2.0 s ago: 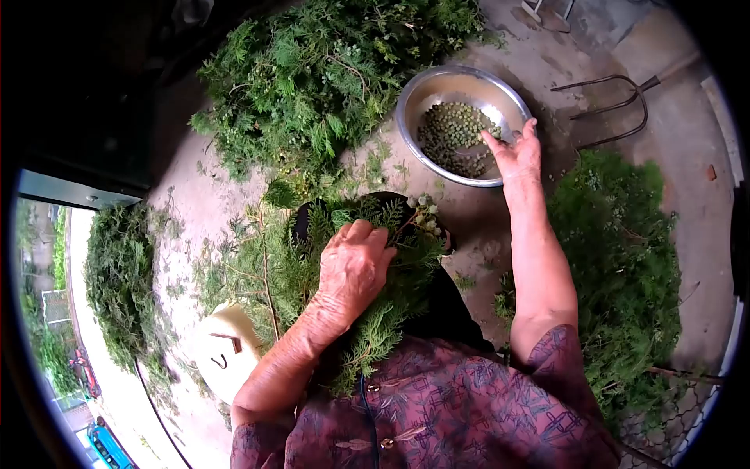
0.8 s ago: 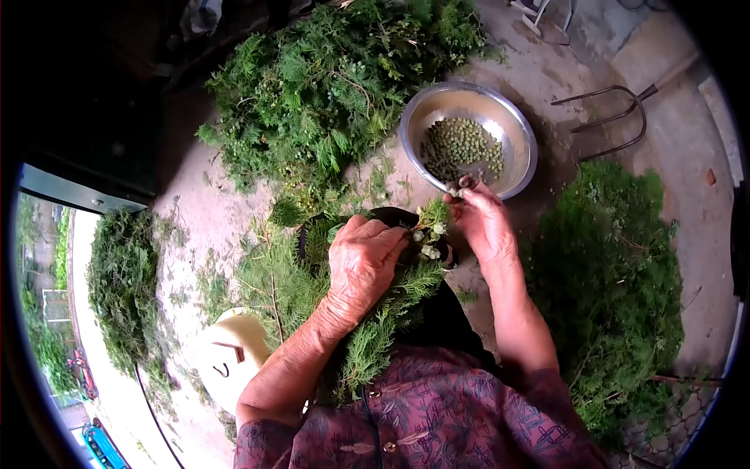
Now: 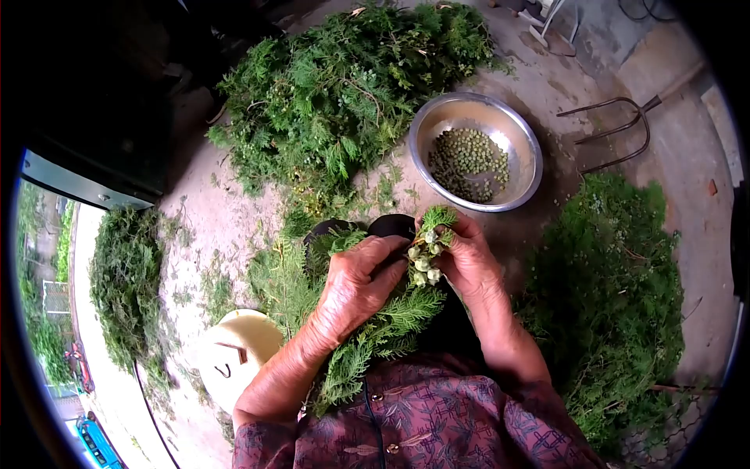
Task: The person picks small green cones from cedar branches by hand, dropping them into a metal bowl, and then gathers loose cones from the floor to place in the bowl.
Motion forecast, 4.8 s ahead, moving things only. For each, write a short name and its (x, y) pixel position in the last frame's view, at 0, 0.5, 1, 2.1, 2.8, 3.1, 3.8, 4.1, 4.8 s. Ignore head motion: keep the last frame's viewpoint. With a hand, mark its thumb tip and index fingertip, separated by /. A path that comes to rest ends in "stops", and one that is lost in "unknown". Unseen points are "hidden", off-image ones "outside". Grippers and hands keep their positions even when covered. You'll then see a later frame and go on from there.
long cedar branch with cones: (387, 314) (371, 307) (368, 308) (380, 316) (385, 321) (391, 327) (391, 327) (394, 326) (388, 322)
handful of green cones: hidden (452, 220) (451, 241) (430, 245) (439, 242) (442, 240) (479, 239) (451, 253) (454, 275)
left hand: (402, 262)/(402, 243) (386, 251)/(376, 270) (387, 251)/(391, 258) (388, 258)/(396, 252) (391, 265)/(398, 259) (394, 275)/(404, 265) (388, 269)/(395, 256) (388, 272)/(400, 255) (390, 261)/(389, 248)
right hand: (438, 226)/(428, 214) (457, 208)/(450, 213) (417, 247)/(430, 220) (416, 242)/(417, 232) (419, 256)/(420, 229) (446, 239)/(442, 236) (488, 219)/(477, 217) (430, 259)/(432, 236) (448, 245)/(442, 245)

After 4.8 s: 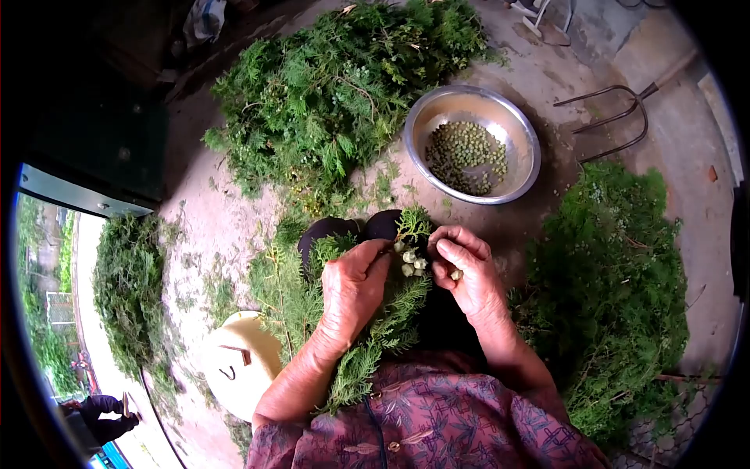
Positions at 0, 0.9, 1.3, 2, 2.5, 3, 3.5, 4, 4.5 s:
long cedar branch with cones: (387, 319) (351, 305) (296, 293) (318, 300) (364, 297) (372, 303) (372, 301) (364, 300) (364, 303)
handful of green cones: (452, 270) (495, 237) (511, 198) hidden hidden hidden hidden hidden hidden
left hand: (387, 258)/(386, 244) (361, 231)/(361, 231) (298, 199)/(306, 198) (348, 212)/(352, 211) (364, 220)/(366, 218) (366, 239)/(365, 235) (359, 229)/(362, 233) (354, 232)/(353, 236) (355, 232)/(352, 237)
right hand: (444, 239)/(439, 239) (507, 222)/(498, 225) (529, 183)/(513, 185) (547, 144)/(532, 144) (426, 204)/(428, 192) (373, 221)/(375, 222) (385, 241)/(383, 215) (434, 197)/(428, 190) (386, 220)/(378, 215)

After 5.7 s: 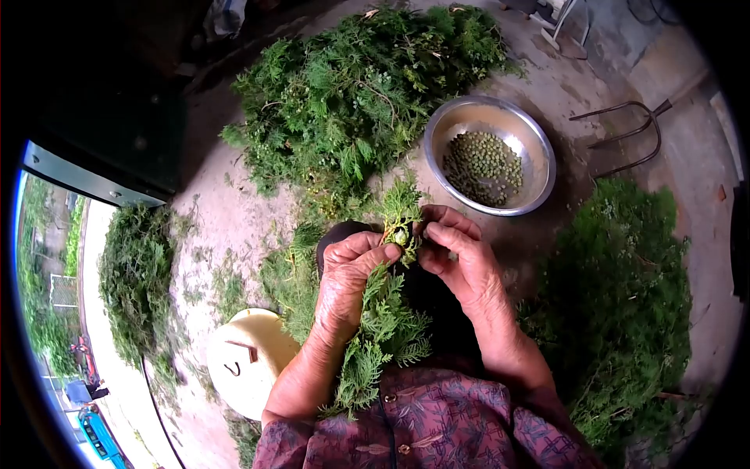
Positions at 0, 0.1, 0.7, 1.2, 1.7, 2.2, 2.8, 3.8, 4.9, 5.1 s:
long cedar branch with cones: (384, 314) (384, 314) (376, 317) (391, 313) (391, 310) (391, 310) (391, 310) (373, 317) outside outside
leafy cedar branch: (291, 281) (291, 281) (291, 281) (291, 281) (291, 281) (291, 281) (291, 281) (291, 281) (295, 323) (208, 317)
handful of green cones: hidden hidden hidden hidden (497, 215) (516, 202) hidden hidden hidden hidden
left hand: (393, 248)/(393, 255) (395, 247)/(395, 256) (381, 242)/(381, 257) (390, 244)/(389, 241) (396, 248)/(381, 211) (262, 319)/(252, 300) (322, 424)/(285, 376) (326, 418)/(317, 386) (286, 341)/(286, 334) (191, 325)/(194, 325)
right hand: (434, 225)/(424, 216) (424, 234)/(413, 232) (425, 230)/(414, 229) (408, 246)/(399, 238) (507, 200)/(500, 197) (525, 190)/(514, 186) (548, 159)/(540, 156) (406, 209)/(400, 202) (450, 183)/(446, 175) (448, 182)/(445, 175)

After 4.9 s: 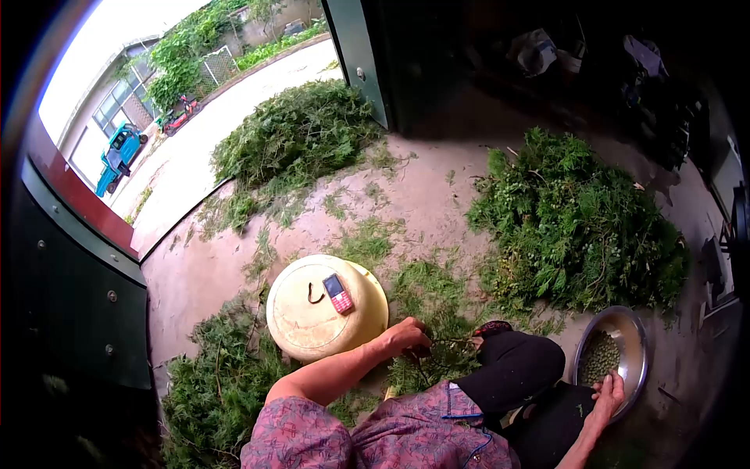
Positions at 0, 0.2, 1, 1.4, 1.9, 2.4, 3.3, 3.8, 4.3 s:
long cedar branch with cones: (171, 396) (127, 372) hidden hidden hidden hidden hidden hidden hidden
leafy cedar branch: (436, 346) (398, 272) hidden hidden hidden hidden hidden hidden hidden
small cedar sprig with cones: hidden hidden hidden hidden hidden (603, 268) (619, 254) (623, 284) (628, 277)
left hand: (420, 351)/(427, 348) (374, 259)/(374, 260) (575, 276)/(577, 275) (590, 276)/(590, 281) (585, 261)/(586, 266) (585, 277)/(586, 279) (612, 262)/(612, 263) (615, 284)/(613, 288) (619, 278)/(616, 283)
right hand: (609, 376)/(610, 368) (610, 374)/(610, 368) (614, 388)/(614, 383) (535, 380)/(533, 379) (510, 369)/(513, 372) (605, 299)/(603, 299) (624, 280)/(622, 272) (615, 297)/(618, 285) (648, 292)/(648, 283)

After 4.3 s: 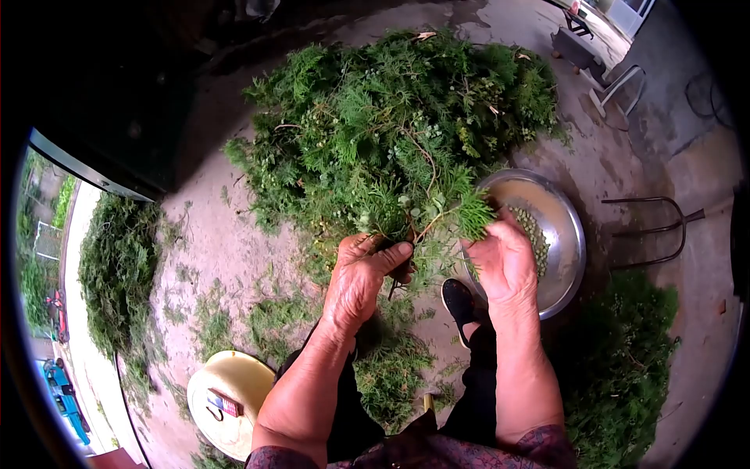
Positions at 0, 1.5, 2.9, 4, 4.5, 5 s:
small cedar sprig with cones: (431, 220) (408, 242) (438, 276) (448, 284) (441, 271) (435, 278)
handful of green cones: hidden (434, 239) (457, 246) hidden (496, 224) (451, 251)
left hand: (408, 243)/(411, 249) (416, 246)/(414, 251) (430, 265)/(422, 273) (437, 256)/(442, 255) (431, 248)/(426, 264) (428, 261)/(419, 257)
right hand: (493, 214)/(486, 194) (434, 239)/(432, 234) (437, 258)/(426, 230) (448, 247)/(445, 234) (508, 218)/(500, 203) (427, 261)/(429, 244)

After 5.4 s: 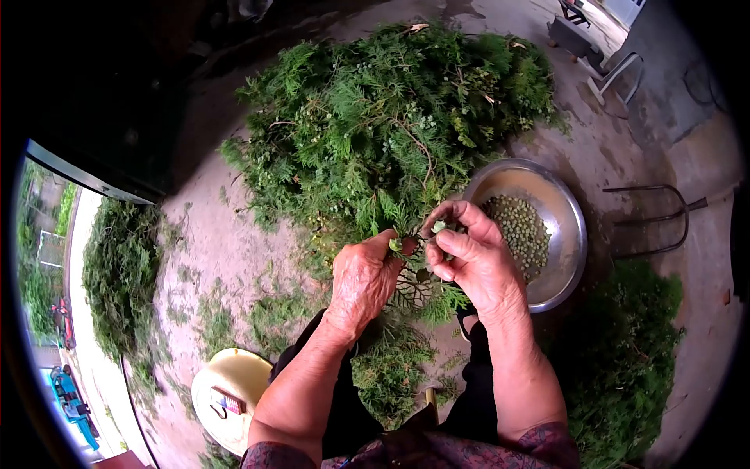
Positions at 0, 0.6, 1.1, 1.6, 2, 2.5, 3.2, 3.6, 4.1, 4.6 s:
small cedar sprig with cones: (412, 276) (411, 270) (400, 243) (420, 239) (418, 243) (385, 221) (92, 207) hidden hidden hidden
handful of green cones: (443, 229) (467, 227) (558, 233) hidden hidden hidden hidden hidden hidden hidden
left hand: (404, 252)/(396, 244) (399, 238)/(388, 248) (401, 239)/(391, 226) (413, 242)/(407, 245) (411, 252)/(411, 255) (384, 226)/(389, 235) (144, 282)/(157, 255) (302, 262)/(312, 254) (359, 356)/(369, 331) (358, 355)/(365, 329)
right hand: (444, 230)/(440, 218) (471, 207)/(466, 207) (572, 218)/(562, 212) (435, 252)/(427, 217) (440, 256)/(427, 231) (543, 227)/(545, 205) (518, 211)/(520, 199) (451, 243)/(449, 243) (423, 276)/(424, 271) (407, 266)/(407, 261)

